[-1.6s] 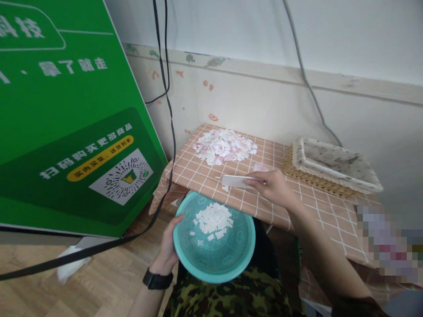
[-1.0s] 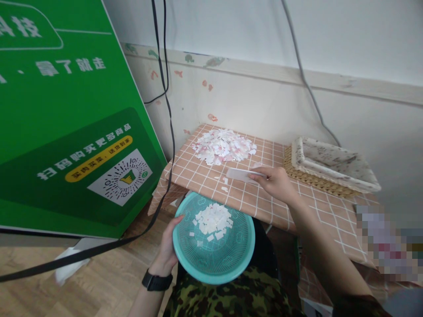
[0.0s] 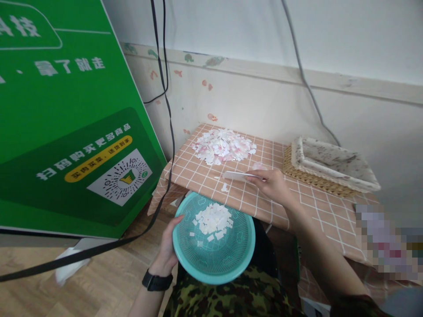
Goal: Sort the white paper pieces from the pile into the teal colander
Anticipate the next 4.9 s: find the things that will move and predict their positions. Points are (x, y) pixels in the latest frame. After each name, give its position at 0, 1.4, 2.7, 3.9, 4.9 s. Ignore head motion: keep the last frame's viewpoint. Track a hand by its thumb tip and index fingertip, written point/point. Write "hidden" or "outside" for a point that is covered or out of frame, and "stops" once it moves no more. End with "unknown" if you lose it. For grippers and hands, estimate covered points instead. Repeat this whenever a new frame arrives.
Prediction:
teal plastic colander: (214, 237) (213, 237) (213, 234) (223, 241) (221, 237)
white scraper card: (240, 177) (238, 181) (233, 197) (233, 153) (246, 162)
small clump of white paper scraps: (225, 188) (225, 188) (222, 197) hidden hidden
left hand: (186, 218)/(189, 218) (185, 218)/(188, 217) (185, 216)/(190, 215) (194, 224)/(200, 225) (192, 223)/(197, 223)
right hand: (250, 177)/(246, 176) (250, 184)/(244, 181) (244, 204)/(236, 197) (241, 152)/(237, 151) (249, 156)/(247, 157)

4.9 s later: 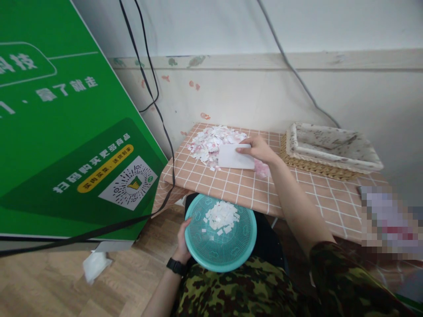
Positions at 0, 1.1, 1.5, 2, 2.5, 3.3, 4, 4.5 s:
white scraper card: (236, 156) (234, 157) (241, 160) (242, 158) (243, 160) (230, 174) (230, 165) (227, 166)
right hand: (238, 150)/(237, 151) (240, 152)/(239, 153) (243, 154)/(242, 154) (245, 152)/(243, 152) (247, 156)/(246, 156) (238, 180)/(235, 173) (236, 171)/(235, 167) (232, 174)/(231, 169)

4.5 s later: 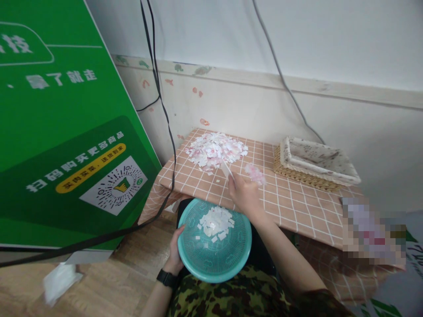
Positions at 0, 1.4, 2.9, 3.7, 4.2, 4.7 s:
white scraper card: (227, 172) (230, 178) (228, 162) (234, 167) (237, 169) (240, 173)
right hand: (233, 180)/(231, 175) (236, 179)/(234, 176) (237, 159)/(234, 159) (243, 164)/(239, 164) (244, 165)/(240, 165) (247, 169)/(245, 169)

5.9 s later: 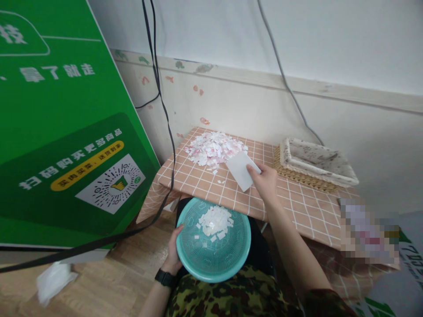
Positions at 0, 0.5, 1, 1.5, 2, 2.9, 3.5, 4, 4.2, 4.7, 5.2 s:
white scraper card: (243, 171) (239, 172) (241, 174) (231, 173) (249, 174) (231, 168) (234, 171) (233, 171) (235, 168) (234, 172) (237, 173)
right hand: (250, 166)/(249, 167) (245, 166)/(243, 166) (248, 169)/(246, 170) (238, 167)/(235, 164) (254, 167)/(253, 166) (236, 164)/(234, 164) (239, 165)/(238, 166) (239, 166)/(237, 167) (240, 163)/(239, 164) (240, 166)/(238, 167) (242, 168)/(239, 169)

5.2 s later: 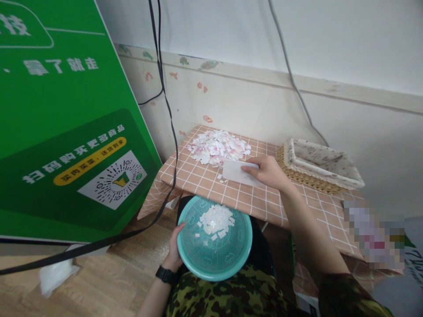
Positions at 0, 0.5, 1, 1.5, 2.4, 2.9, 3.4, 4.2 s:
white scraper card: (240, 173) (249, 179) (250, 182) (255, 188) (250, 190) (256, 178) (254, 174) (246, 188)
right hand: (246, 167)/(243, 168) (257, 176)/(254, 174) (259, 180)/(254, 179) (262, 188)/(257, 186) (258, 190)/(254, 187) (264, 177)/(262, 175) (260, 172)/(259, 171) (254, 186)/(252, 184)

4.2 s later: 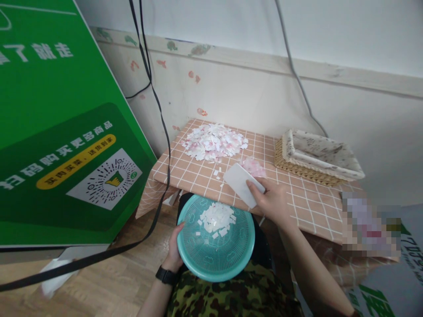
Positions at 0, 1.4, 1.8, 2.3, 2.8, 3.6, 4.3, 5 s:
teal plastic colander: (216, 237) (216, 236) (216, 236) (215, 236) (216, 236) (216, 237) (213, 238) (207, 238)
white scraper card: (243, 185) (231, 171) (229, 172) (233, 174) (254, 176) (237, 166) (234, 168) (228, 162)
left hand: (186, 224)/(191, 223) (186, 224)/(191, 222) (186, 224)/(192, 222) (186, 224)/(190, 223) (186, 224)/(191, 223) (186, 224)/(191, 223) (184, 224)/(188, 223) (176, 222)/(179, 221)
right hand: (252, 182)/(250, 180) (238, 169)/(240, 173) (237, 170)/(237, 173) (241, 172)/(240, 174) (261, 175)/(260, 171) (244, 161)/(242, 161) (242, 163)/(240, 166) (236, 157)/(234, 157)

